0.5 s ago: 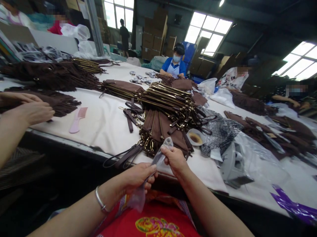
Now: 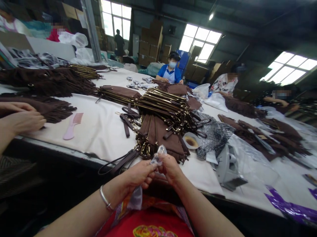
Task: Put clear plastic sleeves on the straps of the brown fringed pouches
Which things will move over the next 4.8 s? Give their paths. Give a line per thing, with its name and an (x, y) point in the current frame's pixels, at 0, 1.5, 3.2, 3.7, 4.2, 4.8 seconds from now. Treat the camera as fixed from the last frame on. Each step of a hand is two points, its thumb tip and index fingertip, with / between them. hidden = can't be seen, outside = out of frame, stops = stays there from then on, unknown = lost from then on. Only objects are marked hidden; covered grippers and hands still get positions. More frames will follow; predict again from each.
brown strap in clear plastic sleeve: (146, 178) (143, 180) hidden hidden (156, 158) (153, 160)
right hand: (159, 152)/(158, 159) (158, 150)/(157, 154) (270, 168)/(265, 167) (247, 171)/(247, 173) (240, 188)/(242, 194) (153, 161)/(153, 166)

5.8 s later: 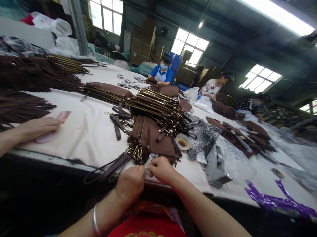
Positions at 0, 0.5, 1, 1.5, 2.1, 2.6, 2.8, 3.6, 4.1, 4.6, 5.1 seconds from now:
brown strap in clear plastic sleeve: (147, 165) (148, 168) (137, 188) (132, 196) (145, 166) (141, 169) (141, 171) (147, 168) (135, 191) (136, 193) (145, 180)
left hand: (141, 173)/(142, 175) (145, 168)/(144, 177) (149, 167)/(148, 174) (146, 169)/(148, 175) (142, 174)/(142, 177) (135, 178)/(141, 171) (136, 178)/(141, 175) (145, 170)/(144, 180) (146, 168)/(145, 179) (155, 162)/(151, 173) (153, 164)/(152, 174)
right hand: (150, 167)/(150, 175) (153, 170)/(152, 167) (152, 170)/(152, 167) (150, 173)/(150, 170) (150, 160)/(146, 161) (141, 162)/(142, 165) (140, 163)/(141, 166) (149, 169)/(147, 170) (154, 175)/(148, 172) (152, 157)/(153, 164) (159, 148)/(160, 158)

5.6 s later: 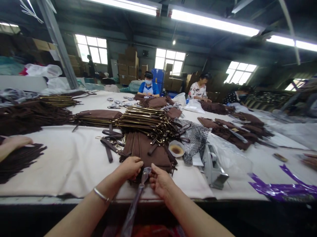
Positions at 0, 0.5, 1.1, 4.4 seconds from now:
brown strap in clear plastic sleeve: (136, 201) (148, 193) (152, 208) (167, 182)
brown fringed pouch: (154, 154) (156, 152) (160, 159) (159, 159)
left hand: (143, 161)/(143, 165) (157, 153)/(152, 163) (162, 177)/(163, 186) (162, 185)/(162, 185)
right hand: (152, 164)/(150, 170) (163, 154)/(162, 157) (166, 192)/(164, 202) (184, 189)/(183, 193)

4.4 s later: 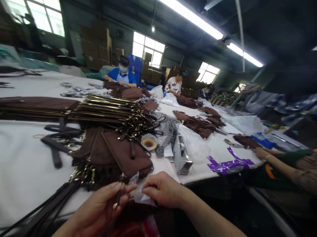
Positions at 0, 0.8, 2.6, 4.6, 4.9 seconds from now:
brown strap in clear plastic sleeve: (132, 184) hidden (109, 217) hidden hidden
small clear plastic wrap piece: (142, 196) (124, 196) (115, 211) (111, 186) (106, 188)
left hand: (124, 189)/(126, 189) (120, 189)/(119, 198) (115, 192)/(116, 201) (113, 190)/(112, 197) (110, 190)/(106, 196)
right hand: (148, 189)/(147, 194) (145, 151)/(147, 146) (114, 204)/(117, 214) (119, 196)/(117, 186) (114, 191)/(106, 187)

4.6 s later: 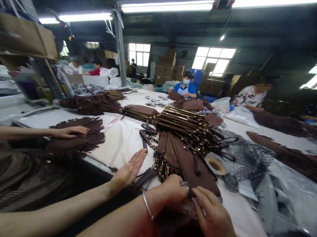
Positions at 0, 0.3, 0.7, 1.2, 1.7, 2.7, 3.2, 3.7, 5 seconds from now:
brown strap in clear plastic sleeve: hidden hidden hidden (183, 219) (183, 220) (192, 217) hidden hidden (185, 214)
small clear plastic wrap piece: (186, 186) (183, 186) (187, 188) (189, 188) (187, 189) (192, 192) hidden hidden (184, 194)
left hand: (188, 192)/(187, 197) (186, 190)/(183, 193) (186, 192)/(189, 198) (190, 190)/(189, 197) (190, 192)/(189, 198) (195, 191)/(189, 201) unknown
right hand: (195, 202)/(192, 190) (189, 193)/(182, 185) (192, 193)/(186, 193) (195, 190)/(191, 184) (190, 190)/(190, 192) (278, 216)/(270, 202) (307, 216)/(302, 217) outside (188, 194)/(183, 183)

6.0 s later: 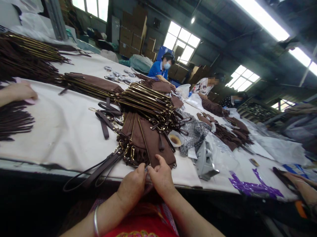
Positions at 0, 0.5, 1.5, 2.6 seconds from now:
brown strap in clear plastic sleeve: (148, 188) (147, 189) (142, 198) hidden
left hand: (144, 174)/(145, 169) (144, 173)/(145, 177) (150, 169)/(147, 177) (150, 169)/(145, 175)
right hand: (150, 166)/(156, 155) (155, 174)/(157, 158) (152, 173)/(158, 155) (151, 164)/(140, 167)

